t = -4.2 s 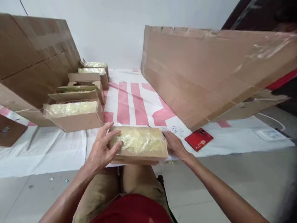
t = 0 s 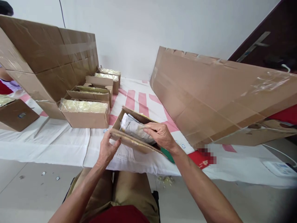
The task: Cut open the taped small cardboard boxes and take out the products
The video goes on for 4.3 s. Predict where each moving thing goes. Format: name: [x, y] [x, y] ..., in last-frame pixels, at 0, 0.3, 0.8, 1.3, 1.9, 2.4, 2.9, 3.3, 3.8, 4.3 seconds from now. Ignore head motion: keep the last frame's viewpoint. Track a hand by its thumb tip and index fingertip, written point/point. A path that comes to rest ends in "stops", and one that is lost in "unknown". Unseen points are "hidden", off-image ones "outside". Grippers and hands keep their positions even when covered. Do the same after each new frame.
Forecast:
small cardboard box with yellow tape: [135, 135] [137, 137] [136, 136] [137, 123] [135, 130] stops
white Super Meal pouches: [136, 129] [139, 128] [138, 122] [162, 103] [106, 141] [84, 151] hidden hidden [64, 134] [87, 126]
left hand: [119, 138]/[116, 129] [119, 139]/[117, 133] [130, 140]/[111, 122] [131, 124]/[116, 112] [113, 151]/[104, 135] [56, 167]/[80, 143] unknown
right hand: [144, 129]/[140, 132] [146, 128]/[142, 130] [147, 125]/[141, 125] [181, 99]/[176, 97] [133, 144]/[123, 139] [133, 146]/[137, 132] [112, 172]/[123, 138] [104, 163]/[119, 131] [96, 138]/[100, 131] [102, 132]/[105, 134]

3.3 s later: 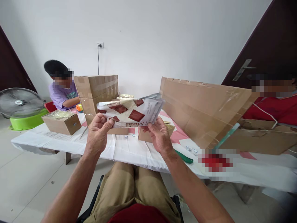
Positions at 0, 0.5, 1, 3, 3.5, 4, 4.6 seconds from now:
small cardboard box with yellow tape: [149, 133] [149, 133] [149, 133] [149, 133] [149, 133] [149, 133] [148, 126]
white Super Meal pouches: [131, 111] [116, 125] [116, 130] [118, 121] [118, 120] [121, 115] [121, 115]
left hand: [115, 119]/[109, 117] [108, 129]/[106, 130] [108, 133]/[107, 134] [115, 126]/[110, 120] [115, 124]/[110, 119] [119, 129]/[114, 124] [138, 129]/[135, 130]
right hand: [147, 122]/[148, 117] [128, 132]/[129, 130] [124, 137]/[127, 139] [126, 126]/[129, 122] [125, 123]/[129, 121] [121, 141]/[121, 138] [154, 134]/[158, 132]

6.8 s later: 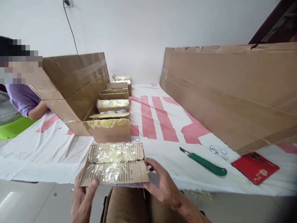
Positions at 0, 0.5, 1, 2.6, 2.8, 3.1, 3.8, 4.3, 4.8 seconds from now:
small cardboard box with yellow tape: [109, 128] [109, 128] [109, 128] [109, 128] [109, 128] [109, 128] [109, 128] [103, 126] [107, 118]
green utility knife: [204, 162] [204, 162] [204, 162] [204, 162] [204, 162] [204, 162] [198, 160] [195, 157] [194, 156]
small cardboard box with torn ribbed top: [116, 164] [142, 163] [142, 163] [142, 163] [142, 163] [138, 165] [158, 144] stops
small blue-edged label: [137, 140] [137, 140] [137, 140] [220, 149] hidden hidden hidden hidden hidden
left hand: [93, 176]/[87, 165] [104, 148]/[101, 147] [107, 136]/[103, 139] unknown
right hand: [145, 182]/[142, 159] [164, 138]/[160, 139] [132, 133]/[127, 133] [220, 144]/[216, 146] [212, 144]/[206, 143] [169, 188]/[167, 155] [192, 161]/[189, 153] [195, 158]/[192, 152] [196, 159]/[192, 152]

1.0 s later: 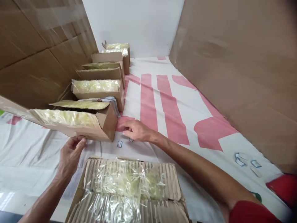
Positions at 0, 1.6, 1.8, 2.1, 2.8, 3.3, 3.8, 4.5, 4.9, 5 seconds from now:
small cardboard box with yellow tape: [79, 120] [79, 120] [79, 120] [79, 120] [79, 120] [80, 122] [88, 110] [85, 111] stops
green utility knife: [257, 197] [257, 197] [257, 197] [257, 197] [224, 186] [213, 173] [212, 172] [254, 180] outside [192, 201]
small cardboard box with torn ribbed top: [130, 192] [130, 192] [130, 192] [123, 192] [158, 156] [158, 156] [158, 156] [158, 156] [156, 155] [155, 155]
small blue-edged label: [131, 140] [248, 160] hidden hidden hidden hidden hidden hidden hidden hidden
right hand: [123, 132]/[116, 131] [258, 156]/[249, 157] [254, 164]/[240, 158] outside/[172, 181] [209, 183]/[205, 167] [213, 174]/[208, 162] [213, 174]/[208, 162] [254, 187]/[236, 164] [231, 213]/[202, 185] [201, 191]/[182, 172]

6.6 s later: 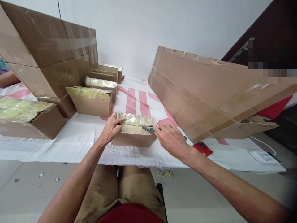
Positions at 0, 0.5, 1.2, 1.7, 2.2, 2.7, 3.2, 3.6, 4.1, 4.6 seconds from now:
green utility knife: [151, 130] [140, 131] [170, 139] [168, 145] stops
small cardboard box with torn ribbed top: [134, 129] [132, 131] [136, 130] [135, 131] [135, 130] [136, 129] [138, 132] [139, 136] [139, 130] [139, 130]
yellow snack box: hidden hidden hidden hidden [135, 124] [135, 124] [135, 127] [136, 120] [131, 116] [96, 65]
left hand: [119, 128]/[126, 120] [119, 128]/[126, 120] [119, 130]/[123, 117] [118, 128]/[116, 118] [119, 128]/[114, 119] [126, 130]/[126, 127] [120, 144]/[127, 144] [121, 142]/[127, 140] [102, 131]/[99, 113] [34, 92]/[24, 78]
right hand: [158, 132]/[157, 132] [145, 132]/[145, 131] [172, 140]/[169, 136] [160, 128]/[155, 120] [156, 112]/[153, 116] [150, 111]/[148, 113] [146, 128]/[142, 125] [144, 119]/[141, 111] [148, 110]/[142, 93] [136, 83]/[137, 58]

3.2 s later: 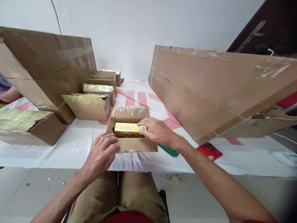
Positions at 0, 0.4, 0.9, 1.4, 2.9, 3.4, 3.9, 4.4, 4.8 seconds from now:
yellow snack box: [130, 129] [131, 122] [113, 120] [55, 73] [90, 114] [91, 111] [90, 107] stops
left hand: [112, 148]/[119, 148] [113, 146]/[119, 144] [78, 137]/[80, 119] outside [88, 119]/[83, 116] [88, 117]/[80, 112] [104, 145]/[101, 128] [117, 126]/[108, 116] [116, 133]/[110, 124]
right hand: [139, 130]/[135, 127] [137, 121]/[134, 113] [115, 114]/[114, 96] [72, 88]/[96, 61] [101, 120]/[103, 113] [99, 122]/[104, 114] [140, 168]/[133, 169] [152, 112]/[145, 118] [155, 146]/[156, 128]

